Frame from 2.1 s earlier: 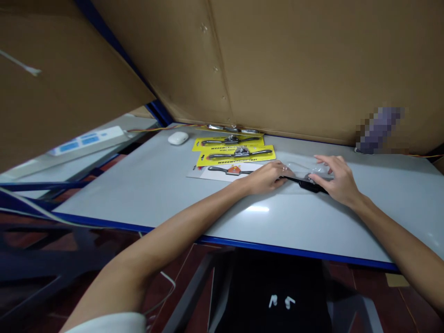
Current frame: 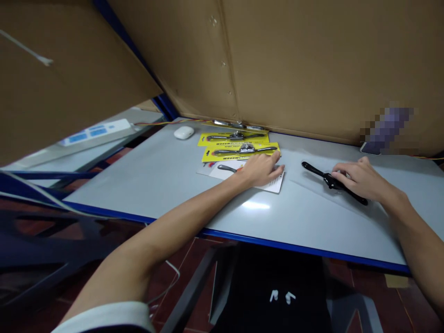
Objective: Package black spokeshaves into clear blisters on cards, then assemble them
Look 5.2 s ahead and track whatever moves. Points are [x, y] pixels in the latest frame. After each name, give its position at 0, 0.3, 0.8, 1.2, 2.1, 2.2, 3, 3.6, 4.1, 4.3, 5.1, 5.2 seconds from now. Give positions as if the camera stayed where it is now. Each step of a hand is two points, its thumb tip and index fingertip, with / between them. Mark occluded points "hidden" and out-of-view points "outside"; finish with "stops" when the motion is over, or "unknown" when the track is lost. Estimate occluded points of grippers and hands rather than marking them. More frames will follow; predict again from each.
black spokeshave: [334, 182] [333, 180] [326, 181] [325, 179] [323, 179] [323, 179] [322, 180] [319, 184] [307, 176] [301, 176] [293, 180] [298, 182]
clear plastic blister: [330, 189] [330, 180] [323, 185] [322, 183] [323, 182] [323, 183] [322, 183] [320, 187] [310, 181] [306, 182] [300, 188] [300, 189]
yellow backing card with white reverse: [240, 174] [245, 174] [238, 162] [238, 161] [245, 169] [245, 170] [242, 175] [250, 179] [242, 170] [241, 170] [250, 169] [253, 172]
left hand: [282, 166]/[276, 164] [284, 162]/[278, 167] [275, 149]/[272, 147] [277, 149]/[272, 146] [285, 162]/[280, 156] [285, 164]/[280, 158] [286, 169]/[270, 173] [297, 176]/[289, 174] [286, 166]/[274, 165] [287, 166]/[277, 165] [298, 174]/[288, 168] [302, 178]/[292, 170]
right hand: [331, 173]/[332, 179] [331, 170]/[328, 170] [327, 170]/[322, 175] [324, 167]/[320, 174] [320, 168]/[318, 173] [320, 168]/[318, 173] [320, 169]/[317, 174] [312, 175]/[307, 177] [329, 177]/[332, 180] [324, 180]/[325, 184] [311, 183]/[309, 187] [308, 184]/[307, 188]

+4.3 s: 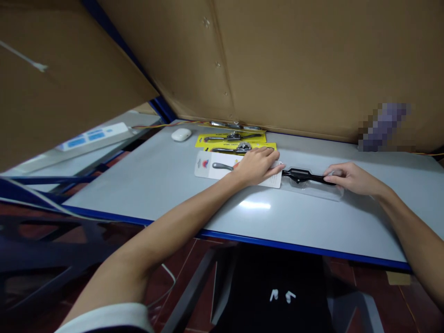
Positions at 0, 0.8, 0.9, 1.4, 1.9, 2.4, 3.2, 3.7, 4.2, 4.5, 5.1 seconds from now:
black spokeshave: [299, 175] [291, 179] [296, 181] [286, 181] [285, 175] [283, 170] [250, 166] [247, 166] [246, 166] [271, 182] [287, 181]
clear plastic blister: [304, 181] [298, 187] [298, 188] [290, 188] [286, 179] [283, 172] [250, 167] [247, 167] [246, 167] [271, 183] [287, 182]
yellow backing card with white reverse: [239, 170] [247, 169] [250, 172] [257, 178] [272, 182] [280, 170] [248, 168] [245, 167] [244, 167] [268, 184] [285, 184]
left hand: [285, 165]/[275, 164] [295, 173]/[286, 167] [300, 177]/[290, 170] [304, 176]/[304, 172] [301, 177]/[297, 170] [295, 174]/[291, 167] [265, 158]/[260, 159] [264, 156]/[260, 159] [276, 166]/[270, 165] [301, 193]/[298, 183] [294, 173]/[285, 173]
right hand: [322, 179]/[323, 183] [309, 182]/[307, 186] [306, 183]/[306, 187] [292, 191]/[304, 195] [304, 192]/[300, 193] [314, 178]/[300, 169] [309, 185]/[304, 177] [311, 179]/[309, 186] [309, 186]/[323, 193] [311, 180]/[325, 188] [300, 194]/[294, 178]

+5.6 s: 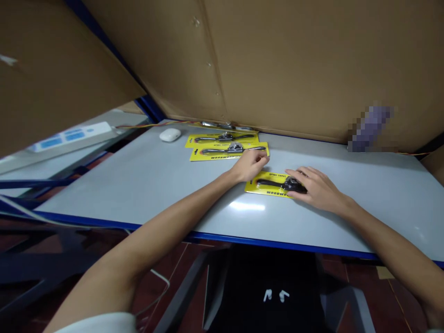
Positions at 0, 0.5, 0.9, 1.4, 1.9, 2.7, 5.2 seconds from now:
black spokeshave: [293, 185] [302, 176] [310, 171] [314, 169] [317, 170] [316, 174] [313, 179]
clear plastic blister: [293, 185] [305, 176] [312, 170] [316, 169] [317, 170] [316, 174] [348, 164]
yellow backing card with white reverse: [288, 186] [302, 175] [308, 168] [313, 168] [314, 169] [310, 172] [251, 144]
left hand: [269, 159]/[259, 165] [263, 151]/[254, 163] [272, 157]/[269, 163] [283, 170]/[274, 170] [276, 167]/[277, 167] [278, 168]/[273, 170] [218, 122]/[216, 121]
right hand: [289, 191]/[284, 176] [298, 184]/[298, 169] [305, 178]/[305, 162] [304, 179]/[303, 156] [305, 176]/[305, 158] [304, 180]/[308, 166] [340, 163]/[342, 157]

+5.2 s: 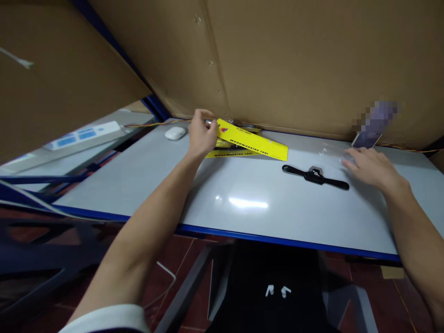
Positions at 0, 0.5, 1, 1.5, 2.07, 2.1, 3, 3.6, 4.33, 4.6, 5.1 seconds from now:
black spokeshave: [315, 177] [315, 177] [317, 176] [314, 166] [306, 158] [305, 158] [297, 153] stops
clear plastic blister: [350, 161] [366, 166] stops
yellow backing card with white reverse: [252, 142] [251, 144] [235, 172] [227, 172] stops
black spokeshave: [237, 146] [237, 146] [237, 146] [237, 146] [234, 144] [234, 143] [294, 185] [298, 181] [310, 170] [312, 171] [316, 171]
clear plastic blister: [237, 146] [237, 146] [237, 146] [237, 146] [234, 144] [234, 143] [293, 185] [298, 181] [309, 169] [311, 170] [316, 171]
yellow backing card: [232, 152] [232, 152] [232, 152] [231, 150] [230, 149] [230, 148] [286, 182] [287, 178] [299, 167] [301, 168] [308, 168]
left hand: [219, 120]/[218, 119] [264, 151]/[267, 141] [266, 159]/[259, 157] [250, 147]/[245, 139] [245, 151]/[235, 141] [244, 150]/[235, 140] [301, 193]/[294, 177] [255, 135]/[252, 151] [269, 149]/[262, 158] [272, 151]/[266, 161] [272, 154]/[266, 164]
right hand: [343, 161]/[345, 155] [328, 163]/[322, 160] [313, 182]/[305, 168] [314, 171]/[311, 157] [312, 165]/[309, 157] [311, 166]/[310, 158] [303, 195]/[297, 182] [295, 189]/[294, 173] [307, 176]/[304, 159] [308, 179]/[304, 152] [307, 179]/[309, 156]

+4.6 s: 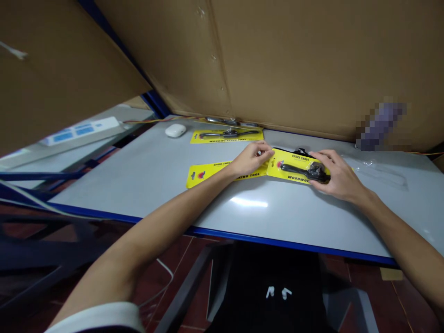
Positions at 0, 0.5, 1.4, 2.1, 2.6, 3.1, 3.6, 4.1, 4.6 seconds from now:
clear plastic blister: [371, 169] [371, 169] [371, 169] [371, 169] [371, 169] [371, 169] [319, 179] [321, 172] [365, 164]
black spokeshave: [316, 172] [320, 173] [321, 173] [321, 174] [320, 173] [319, 177] [319, 181] stops
clear plastic blister: [316, 172] [320, 173] [322, 173] [320, 175] [320, 174] [319, 177] [319, 179] [321, 171] [365, 162]
yellow backing card: [309, 170] [315, 171] [317, 170] [314, 172] [291, 165] [254, 152] [245, 166] [228, 156] [232, 167]
left hand: [275, 151]/[268, 161] [275, 154]/[269, 164] [277, 164]/[273, 168] [277, 162]/[270, 167] [255, 141]/[253, 146] [221, 129]/[221, 135] [269, 153]/[263, 159] [252, 142]/[245, 152] [248, 148]/[245, 151]
right hand: [311, 180]/[307, 153] [309, 180]/[312, 157] [311, 179]/[313, 157] [310, 181]/[312, 160] [309, 179]/[313, 166] [309, 183]/[315, 173] [312, 186]/[311, 169] [318, 176]/[318, 160] [365, 155]/[368, 153]

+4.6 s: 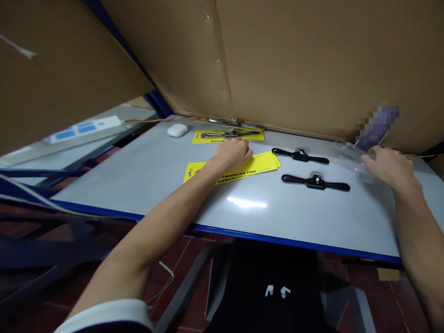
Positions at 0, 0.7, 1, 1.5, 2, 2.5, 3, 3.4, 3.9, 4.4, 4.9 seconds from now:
clear plastic blister: [362, 166] [363, 165] [365, 165] [372, 170] stops
yellow backing card with white reverse: [232, 171] [233, 170] [225, 163] stops
black spokeshave: [316, 182] [316, 182] [316, 182] [316, 182] [299, 169] [300, 164] [304, 160] stops
clear plastic blister: [362, 164] [362, 163] [365, 164] [372, 169] stops
yellow backing card: [232, 167] [229, 165] [221, 158] stops
spokeshave packaged on yellow card: [228, 135] [228, 135] [228, 135] [228, 135] [228, 134] [228, 135] [229, 136] [225, 136] [257, 144] [295, 181] [299, 178]
left hand: [249, 149]/[245, 152] [264, 153]/[256, 150] [257, 148]/[249, 150] [243, 136]/[241, 127] [228, 133]/[226, 121] [229, 134]/[227, 129] [236, 138]/[231, 129] [235, 136]/[230, 131] [265, 147]/[259, 137] [288, 151]/[289, 162] [262, 144]/[260, 156]
right hand: [363, 156]/[365, 155] [348, 158]/[346, 151] [349, 164]/[350, 158] [331, 173]/[331, 169] [311, 173]/[309, 173] [311, 168]/[311, 167] [315, 164]/[315, 164] [323, 159]/[321, 156] [319, 164]/[321, 150] [294, 193]/[290, 171] [301, 183]/[297, 172]

